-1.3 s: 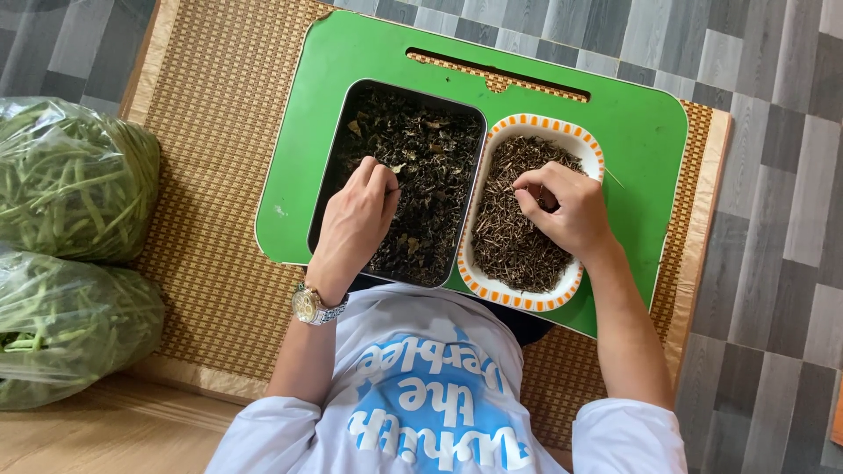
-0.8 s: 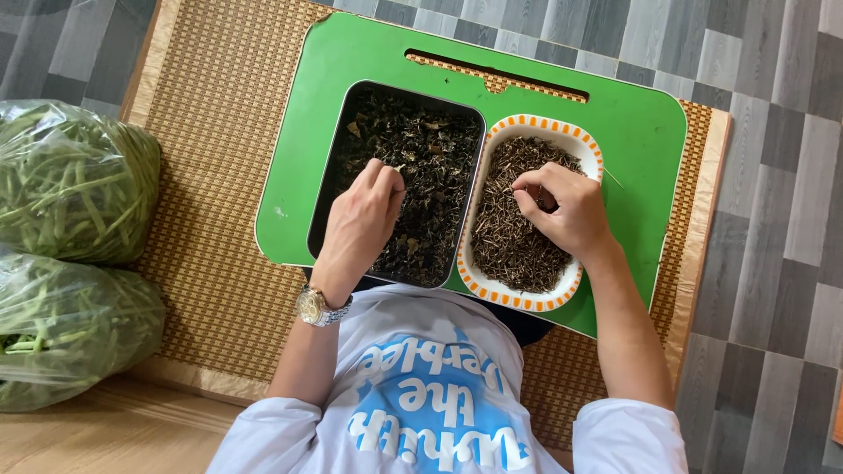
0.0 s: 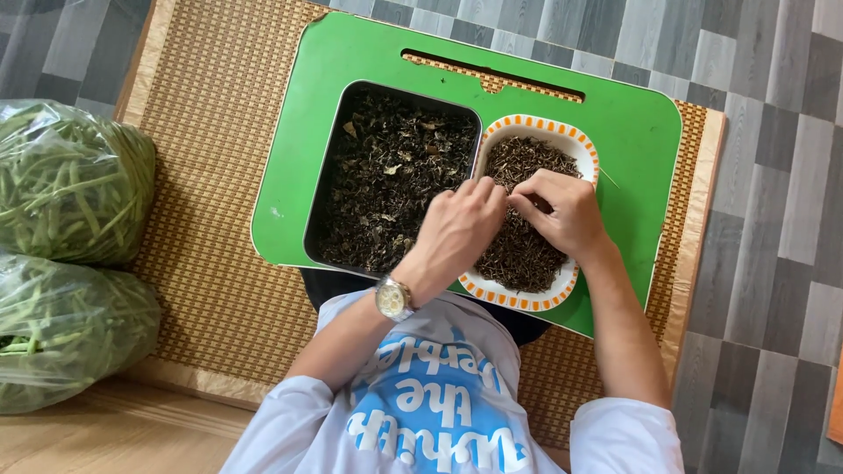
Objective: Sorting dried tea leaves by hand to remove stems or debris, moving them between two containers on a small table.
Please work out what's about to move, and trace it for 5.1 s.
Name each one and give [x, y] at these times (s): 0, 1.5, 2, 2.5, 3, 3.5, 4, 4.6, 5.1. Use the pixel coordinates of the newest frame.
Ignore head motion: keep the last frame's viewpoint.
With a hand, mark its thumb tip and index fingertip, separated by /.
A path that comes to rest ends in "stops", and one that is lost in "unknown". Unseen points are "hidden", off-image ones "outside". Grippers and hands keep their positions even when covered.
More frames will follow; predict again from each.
dried tea stem: hidden hidden hidden [442, 167] [512, 191] [524, 191] hidden hidden hidden
left hand: [492, 201]/[492, 199] [440, 205]/[444, 203] [435, 206]/[441, 204] [449, 190]/[445, 197] [487, 192]/[506, 192] [487, 197]/[514, 194] [398, 204]/[378, 176] [383, 233]/[374, 199] [372, 216]/[373, 208]
right hand: [510, 195]/[512, 198] [511, 191]/[513, 184] [511, 191]/[511, 183] [511, 191]/[512, 184] [511, 198]/[513, 197] [510, 194]/[521, 194] [519, 185]/[515, 181] stops

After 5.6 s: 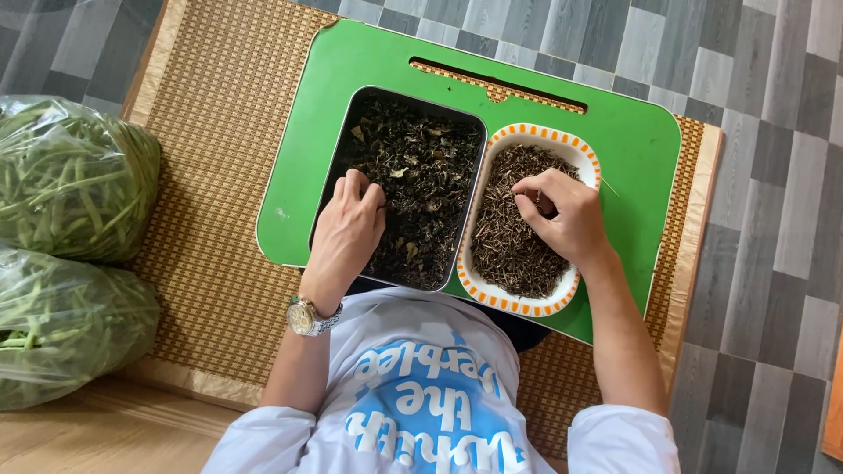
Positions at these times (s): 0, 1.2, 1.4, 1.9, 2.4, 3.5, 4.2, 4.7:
dried tea stem: hidden hidden hidden hidden [436, 166] [429, 163] [517, 197] hidden
left hand: [380, 210]/[375, 207] [424, 181]/[423, 178] [423, 184]/[424, 183] [421, 178]/[422, 179] [430, 182]/[438, 180] [424, 180]/[430, 182] [508, 200]/[506, 192] [431, 215]/[428, 192]

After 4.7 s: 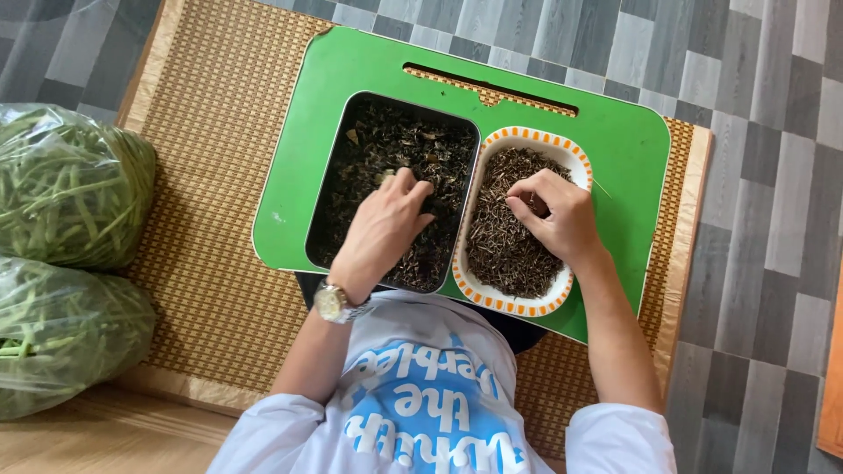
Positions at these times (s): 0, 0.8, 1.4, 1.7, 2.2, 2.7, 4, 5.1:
left hand: [428, 216]/[424, 194] [398, 251]/[393, 227] [390, 260]/[383, 236] [393, 256]/[386, 233] [399, 276]/[395, 258] [401, 272]/[397, 252] [381, 263]/[380, 263] [393, 267]/[383, 265]
right hand: [509, 197]/[513, 193] [455, 178]/[455, 168] [443, 191]/[445, 182] [451, 184]/[450, 175] [452, 220]/[449, 213] [423, 226]/[423, 207] [409, 259]/[411, 253] [502, 269]/[504, 266]

